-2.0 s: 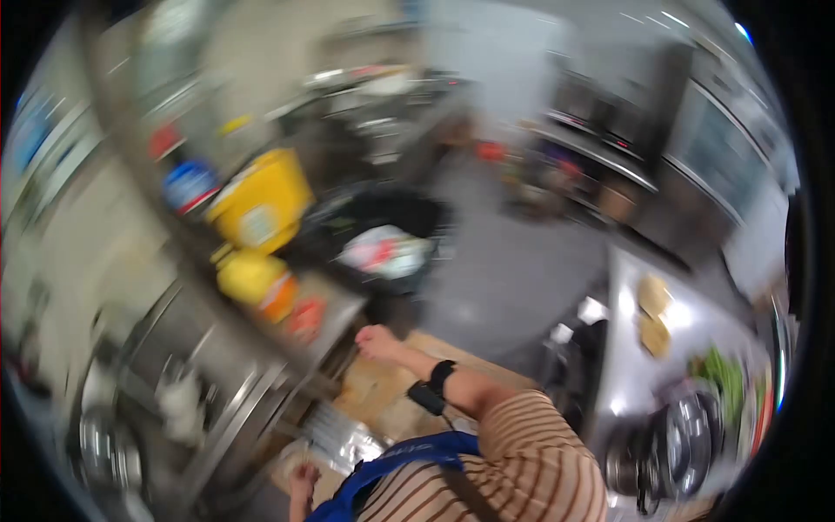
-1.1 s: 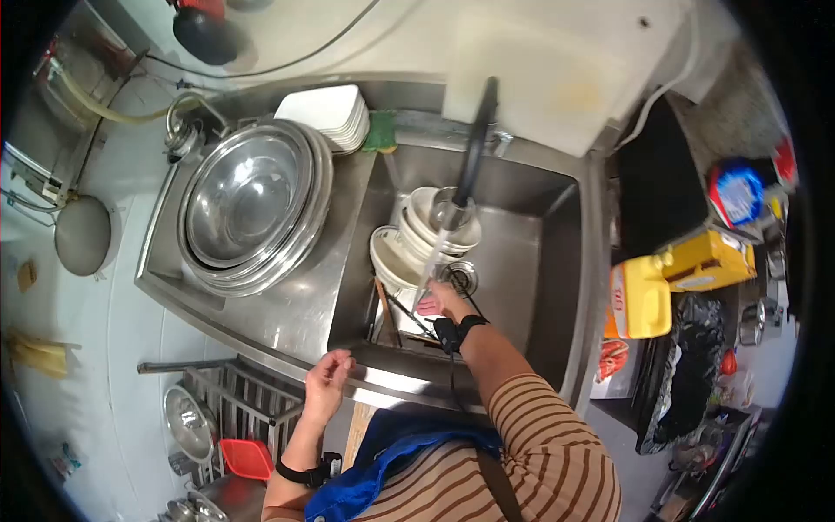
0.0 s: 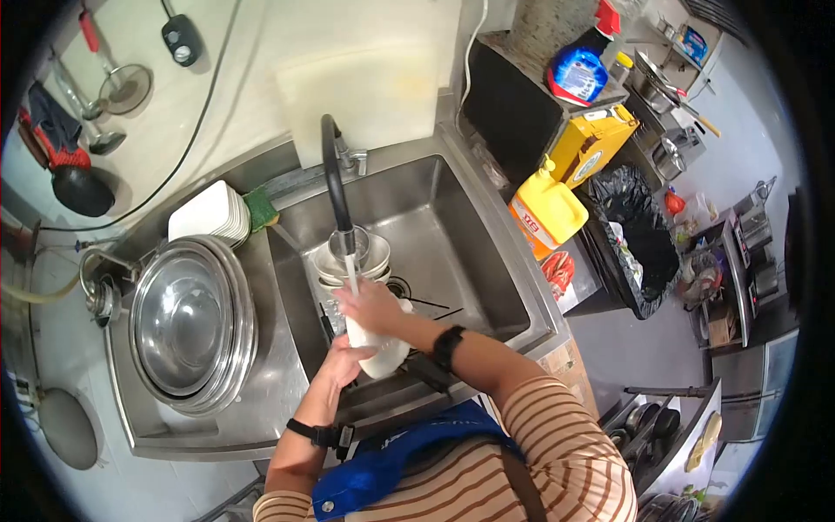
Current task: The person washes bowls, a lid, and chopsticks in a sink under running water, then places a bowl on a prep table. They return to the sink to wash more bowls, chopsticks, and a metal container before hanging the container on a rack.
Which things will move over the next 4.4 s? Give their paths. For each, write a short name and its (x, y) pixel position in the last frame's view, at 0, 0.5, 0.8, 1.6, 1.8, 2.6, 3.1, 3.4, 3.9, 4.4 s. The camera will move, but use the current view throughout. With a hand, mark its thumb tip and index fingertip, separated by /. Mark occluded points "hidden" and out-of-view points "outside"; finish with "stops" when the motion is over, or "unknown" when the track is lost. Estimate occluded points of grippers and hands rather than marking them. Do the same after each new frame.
white bowl with blue patterned rim: (378, 339) (339, 301) (390, 315) (357, 314) (342, 316) (357, 301) (354, 320) (350, 310) (374, 289) (395, 330)
left hand: (371, 349)/(373, 330) (367, 339)/(373, 329) (377, 317)/(372, 295) (337, 343)/(329, 328) (323, 336)/(319, 321) (358, 323)/(391, 336) (355, 328)/(357, 318) (388, 347)/(385, 335) (373, 366)/(369, 352) (313, 412)/(301, 404)
right hand: (348, 313)/(344, 296) (378, 298)/(369, 298) (414, 322)/(407, 320) (375, 308)/(374, 312) (369, 308)/(372, 304) (388, 307)/(388, 285) (361, 319)/(366, 290) (382, 318)/(376, 309) (411, 300)/(390, 270) (420, 316)/(416, 304)

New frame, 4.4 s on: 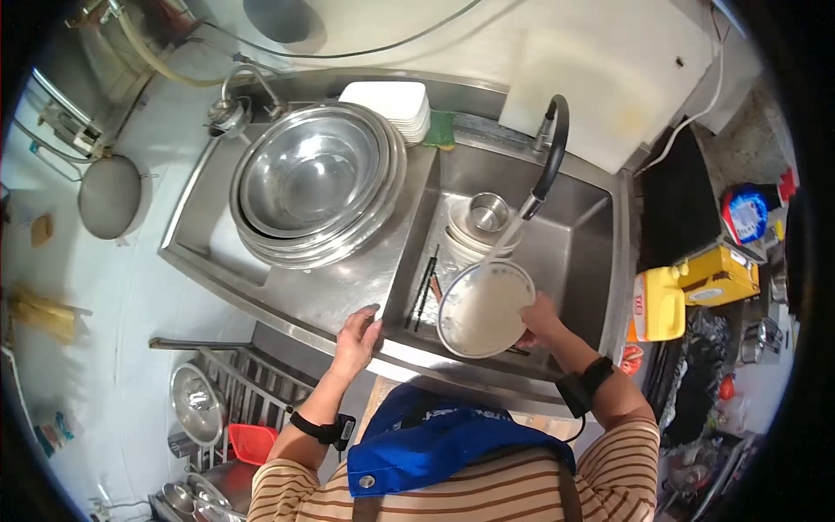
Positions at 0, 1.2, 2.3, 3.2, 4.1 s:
white bowl with blue patterned rim: (487, 309) (327, 316) (358, 311) stops
white bowl with blue patterned rim: (478, 247) (476, 246) (522, 268) (470, 265) (497, 276)
left hand: (377, 327)/(371, 314) (286, 341)/(271, 328) (486, 242)/(498, 252) (480, 287)/(476, 267) (463, 260)/(450, 261)
right hand: (524, 313)/(525, 300) (503, 258)/(498, 265) (524, 256)/(532, 237) (511, 252)/(496, 250) (532, 292)/(528, 273)

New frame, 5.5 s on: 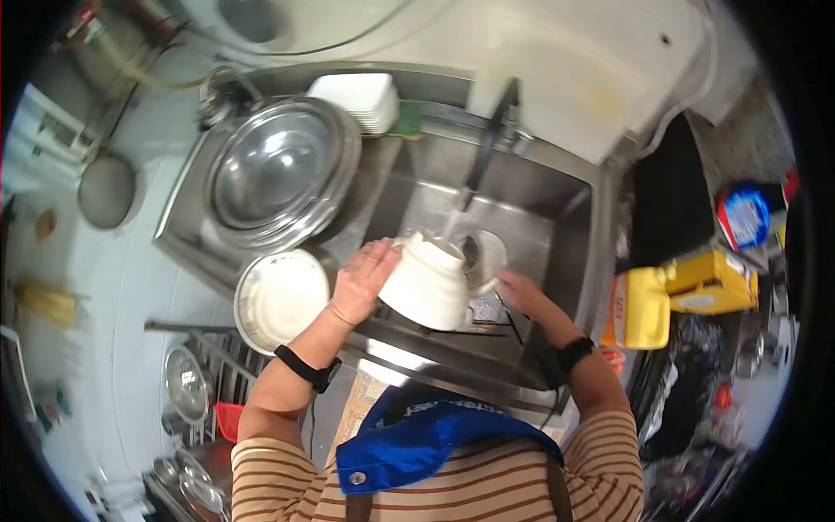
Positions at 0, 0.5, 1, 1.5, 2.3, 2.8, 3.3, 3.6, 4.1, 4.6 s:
white bowl with blue patterned rim: (425, 281) (261, 288) (282, 315) (289, 301) stops
white bowl with blue patterned rim: (475, 262) (475, 262) (466, 262) (475, 264) (475, 264) (477, 264) (467, 254) (459, 234) (444, 294) (425, 249)
smaller plain white bowl: (474, 257) (474, 257) (474, 257) (469, 261) (422, 275) (434, 275) (409, 291) stops
small steel cup: (463, 251) (463, 251) (463, 251) (461, 274) (459, 298) (458, 314) stops
left hand: (383, 269)/(395, 249) (256, 330)/(250, 322) (255, 349)/(243, 331) (256, 329)/(229, 317) (428, 291)/(430, 271) (427, 319)/(431, 313) (415, 326)/(419, 321) (441, 255)/(446, 260) (440, 319)/(447, 290) (438, 292)/(440, 271)
right hand: (497, 289)/(497, 277) (483, 285)/(491, 290) (480, 279)/(483, 284) (491, 264)/(490, 243) (426, 295)/(425, 267) (482, 282)/(491, 279) (488, 267)/(489, 270) (483, 260)/(487, 235) (416, 254)/(415, 237) (444, 244)/(450, 230)

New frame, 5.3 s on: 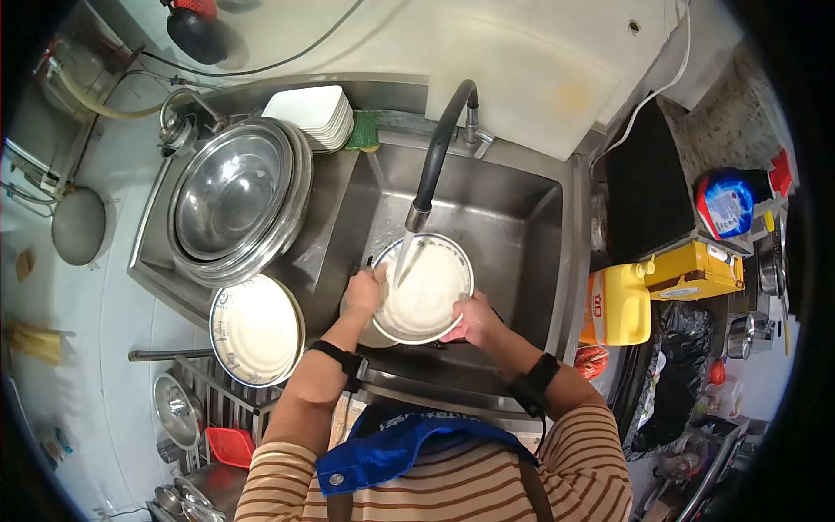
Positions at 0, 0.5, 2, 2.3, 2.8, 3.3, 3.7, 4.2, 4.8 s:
white bowl with blue patterned rim: (421, 288) (413, 273) (245, 340) stops
smaller plain white bowl: (374, 322) (374, 322) (369, 310) (372, 302) (372, 302) (379, 309) (378, 297) (388, 308) (408, 308)
left hand: (384, 271)/(371, 274) (393, 313)/(391, 295) (235, 381)/(240, 379) (226, 357)/(232, 345) (231, 361)/(223, 349) (216, 361)/(200, 351) (353, 354)/(358, 344) (388, 310)/(390, 297) (373, 359)/(374, 330)
right hand: (452, 311)/(450, 287) (428, 295)/(426, 295) (381, 323)/(381, 324) (289, 307)/(285, 297) (297, 306)/(293, 308) (407, 314)/(414, 327) (394, 298)/(396, 296) (413, 319)/(415, 289) (448, 306)/(436, 273)

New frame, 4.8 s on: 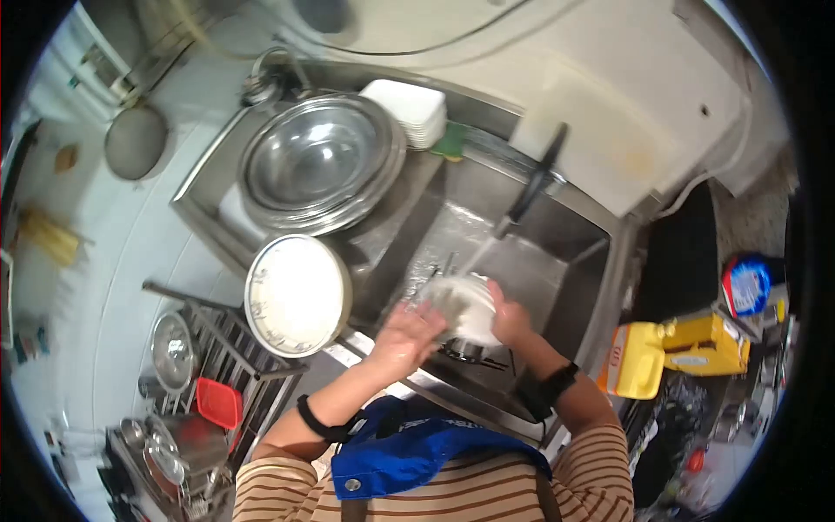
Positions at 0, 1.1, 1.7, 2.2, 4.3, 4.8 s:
white bowl with blue patterned rim: (295, 295) (334, 321) (335, 316) (344, 303) outside outside
left hand: (423, 346)/(435, 318) (282, 314)/(280, 291) (299, 308)/(294, 283) (297, 327)/(302, 295) (393, 509)/(405, 515) outside
right hand: (494, 319)/(491, 285) (393, 302)/(385, 302) (393, 291)/(388, 279) (401, 308)/(400, 246) outside outside

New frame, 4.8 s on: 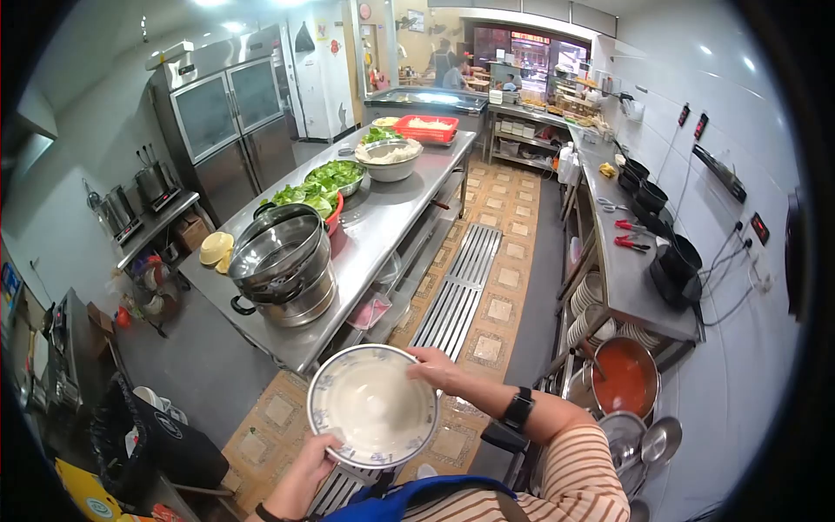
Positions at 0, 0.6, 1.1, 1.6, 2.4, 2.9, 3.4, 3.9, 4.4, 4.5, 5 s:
white bowl with blue patterned rim: (373, 406) (406, 224) (388, 172) (374, 144) (361, 95) (353, 119) (356, 116) (378, 101) hidden hidden hidden
left hand: (337, 444)/(342, 422) (385, 248)/(387, 249) (378, 193)/(369, 199) (373, 186)/(361, 192) (341, 125)/(340, 127) (336, 151)/(336, 155) (334, 142)/(324, 148) (365, 126)/(356, 126) (442, 298)/(435, 303) (450, 342)/(446, 350) (477, 465)/(478, 480)
right hand: (408, 375)/(401, 361) (434, 215)/(424, 207) (399, 179)/(395, 180) (385, 167)/(381, 174) (360, 113)/(354, 112) (355, 136)/(354, 138) (354, 136)/(352, 134) (353, 157)/(346, 160) (435, 304)/(432, 323) (443, 342)/(443, 360) (380, 492)/(387, 505)

